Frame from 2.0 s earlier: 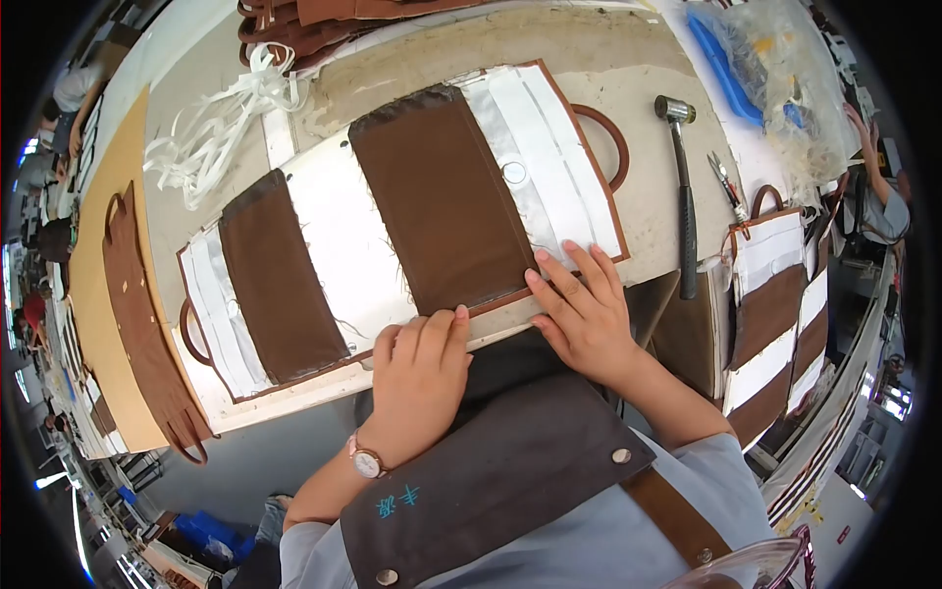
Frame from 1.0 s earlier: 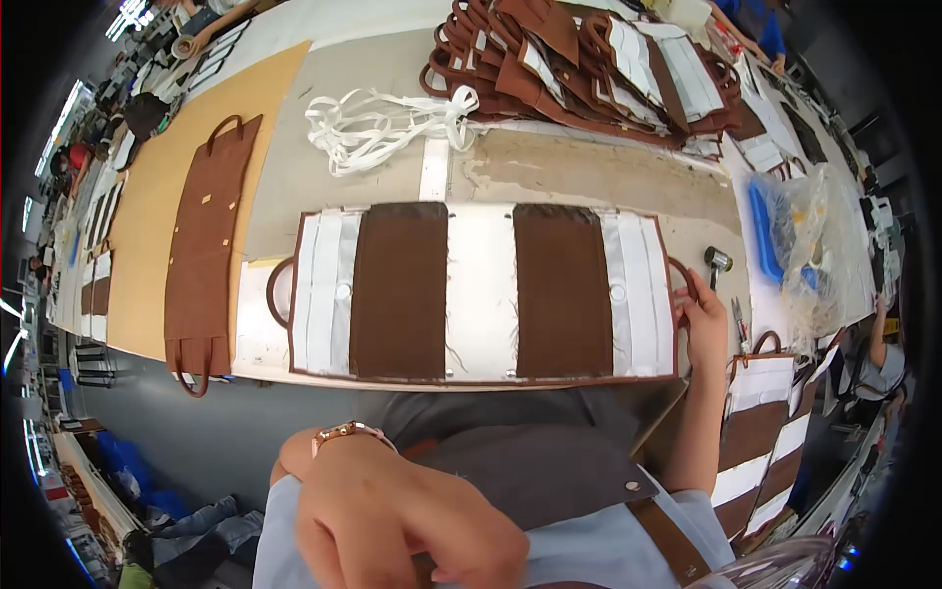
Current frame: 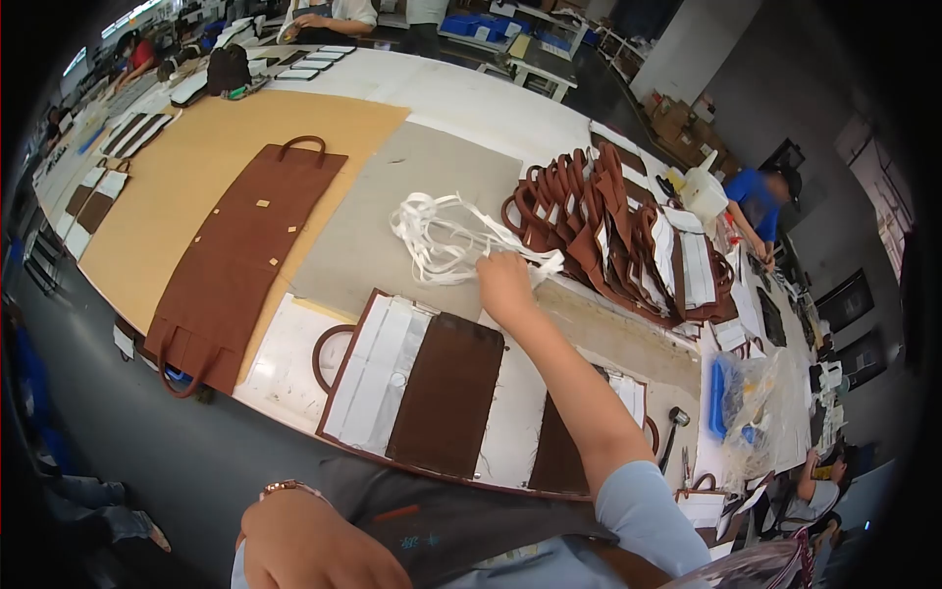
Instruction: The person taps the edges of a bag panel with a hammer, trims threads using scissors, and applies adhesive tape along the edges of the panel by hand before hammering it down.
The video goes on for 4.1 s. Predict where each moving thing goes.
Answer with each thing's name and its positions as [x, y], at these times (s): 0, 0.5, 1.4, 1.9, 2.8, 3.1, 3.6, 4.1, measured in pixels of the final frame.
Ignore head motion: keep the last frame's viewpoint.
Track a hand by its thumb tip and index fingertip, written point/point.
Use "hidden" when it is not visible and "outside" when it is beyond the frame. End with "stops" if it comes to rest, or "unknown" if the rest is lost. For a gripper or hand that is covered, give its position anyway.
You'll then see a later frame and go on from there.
tangled bundle of white tape: [459, 240] [459, 236] [555, 381] [537, 410] [447, 366] [466, 340] [565, 223] [423, 110]
curled white tape strip: hidden hidden hidden hidden hidden hidden [670, 431] [702, 476]
left hand: outside [423, 366]/[444, 351] [532, 365]/[569, 349] [543, 389]/[566, 367] [292, 294]/[325, 258] [277, 233]/[310, 194] [379, 94]/[401, 91] [419, 69]/[421, 77]
right hand: [486, 281]/[481, 271] [489, 271]/[486, 256] [636, 373]/[633, 372] [602, 414]/[599, 410] [673, 400]/[663, 405] [708, 400]/[699, 402] [728, 433]/[724, 431] [741, 456]/[739, 454]

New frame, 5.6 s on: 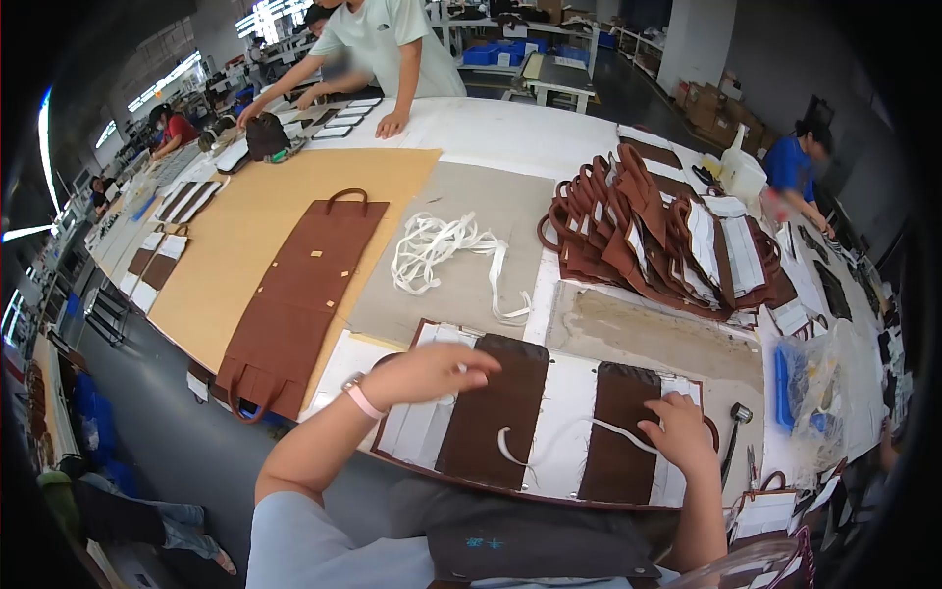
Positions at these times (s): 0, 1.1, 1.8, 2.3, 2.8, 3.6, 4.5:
tangled bundle of white tape: [446, 253] [445, 256] [414, 259] [400, 250] [446, 227] [485, 235] [485, 235]
long white tape strip: hidden hidden [565, 316] [802, 354] [788, 424] [740, 534] [653, 491]
left hand: [480, 377]/[495, 367] [437, 267]/[421, 252] [368, 248]/[362, 242] [351, 257]/[339, 253] [431, 202]/[422, 184] [498, 292]/[503, 281] [635, 499]/[636, 488]
right hand: [643, 426]/[650, 410] [439, 273]/[442, 285] [618, 327]/[611, 345] [869, 364]/[862, 343] [865, 483]/[869, 460] [792, 518]/[780, 511] [683, 506]/[678, 501]

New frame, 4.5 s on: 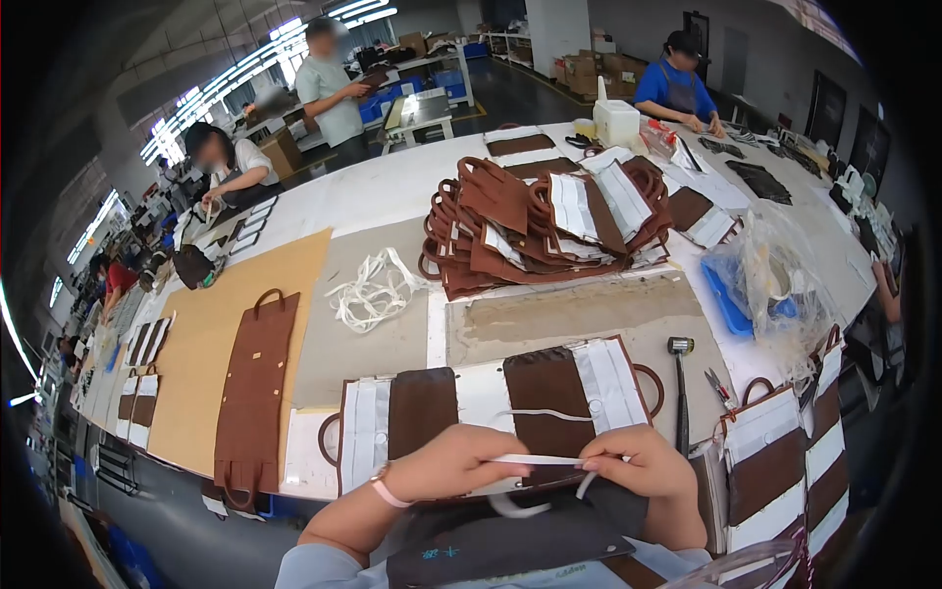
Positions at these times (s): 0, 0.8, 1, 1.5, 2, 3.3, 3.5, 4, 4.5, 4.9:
long white tape strip: [542, 461] [512, 340] [514, 336] [513, 342] [510, 344] [443, 380] [448, 370] [458, 368] stops
left hand: [517, 473]/[524, 462] [424, 349]/[422, 351] [416, 346]/[413, 348] [409, 351]/[406, 351] [396, 347]/[399, 345] [364, 408]/[363, 404] [358, 396]/[357, 393] [358, 384]/[357, 379] [360, 386]/[357, 380] [358, 395]/[353, 387]
right hand: [588, 466]/[583, 462] [610, 333]/[619, 337] [611, 328]/[621, 330] [614, 332]/[625, 334] [617, 336]/[628, 341] [527, 340]/[528, 325] [399, 385]/[390, 370] [409, 391]/[389, 385] stops

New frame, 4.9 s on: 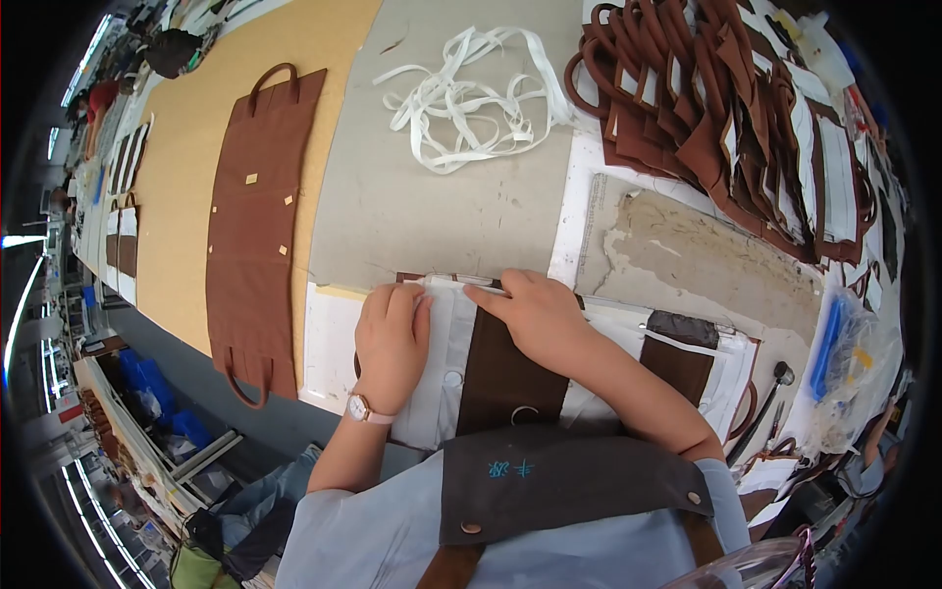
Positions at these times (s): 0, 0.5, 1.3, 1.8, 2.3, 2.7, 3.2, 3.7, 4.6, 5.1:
long white tape strip: [606, 321] [609, 317] [612, 316] [593, 310] [603, 311] [605, 311] [624, 307] [629, 312] [653, 316] [641, 314]
left hand: [428, 304]/[420, 291] [459, 337]/[451, 288] [465, 334]/[473, 290] [488, 353]/[482, 290] [490, 356]/[499, 295] [517, 338]/[520, 282] [559, 361]/[569, 298] [568, 355]/[579, 301] [638, 380]/[657, 317] [677, 376]/[704, 329]
right hand: [511, 313]/[474, 291] [515, 322]/[490, 303] [528, 314]/[505, 290] [619, 330]/[595, 314] [618, 325]/[601, 312] [613, 327]/[601, 308] [670, 319]/[679, 329] [669, 319]/[677, 328] [713, 335]/[719, 339] [724, 333]/[734, 340]

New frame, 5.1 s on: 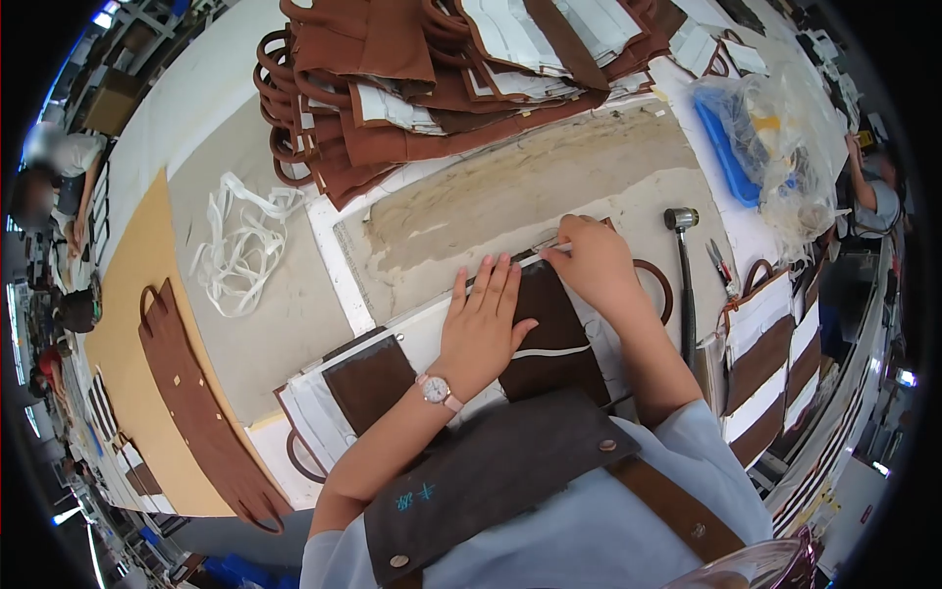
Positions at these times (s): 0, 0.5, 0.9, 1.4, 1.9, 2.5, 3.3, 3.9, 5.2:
long white tape strip: [439, 302] [444, 304] [439, 302] [435, 305] [419, 316] [417, 319] [396, 327] stops
left hand: [531, 321]/[517, 264] [545, 322]/[533, 266] [546, 300]/[547, 255] [543, 291]/[556, 253] outside outside [316, 412]/[291, 388] [284, 408]/[271, 386] [310, 411]/[286, 389]
right hand: [547, 248]/[565, 244] [571, 238]/[584, 239] [592, 231]/[599, 233] [598, 267]/[582, 247] [500, 305]/[489, 279] [336, 355]/[350, 337] [303, 377]/[296, 377] [310, 383]/[291, 386] [317, 391]/[305, 384]

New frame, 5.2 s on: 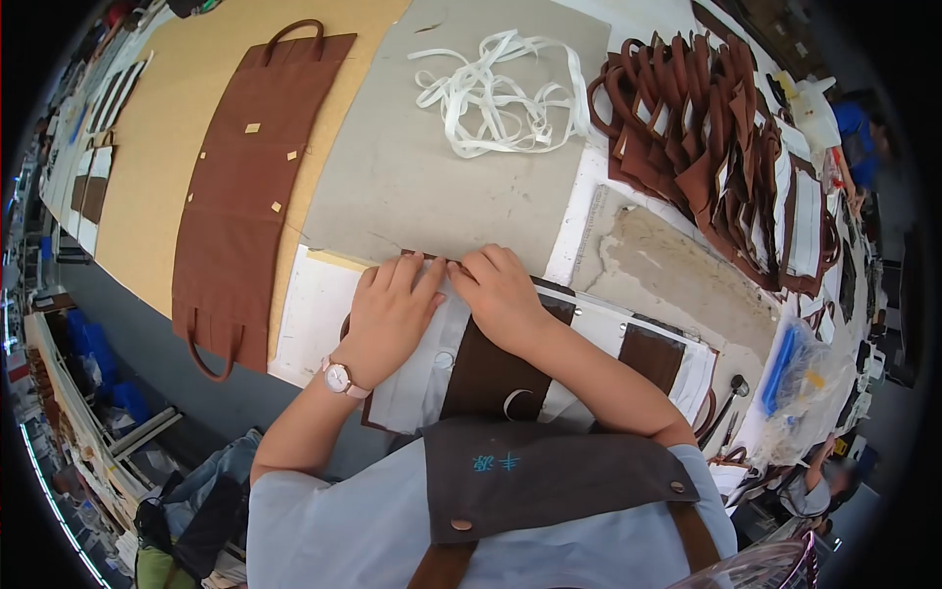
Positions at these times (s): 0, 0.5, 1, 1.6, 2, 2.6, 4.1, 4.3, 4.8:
left hand: [435, 301]/[437, 260] [450, 316]/[460, 274] [448, 309]/[454, 268] [466, 313]/[478, 278] [468, 310]/[471, 272] [490, 329]/[495, 286] [487, 328]/[504, 287] stops
right hand: [465, 290]/[459, 273] [479, 277]/[473, 263] [481, 296]/[471, 280] [497, 281]/[494, 271] [496, 297]/[489, 284] [506, 283]/[505, 276] [542, 313]/[534, 298] [546, 318]/[535, 301] [532, 285]/[526, 268]

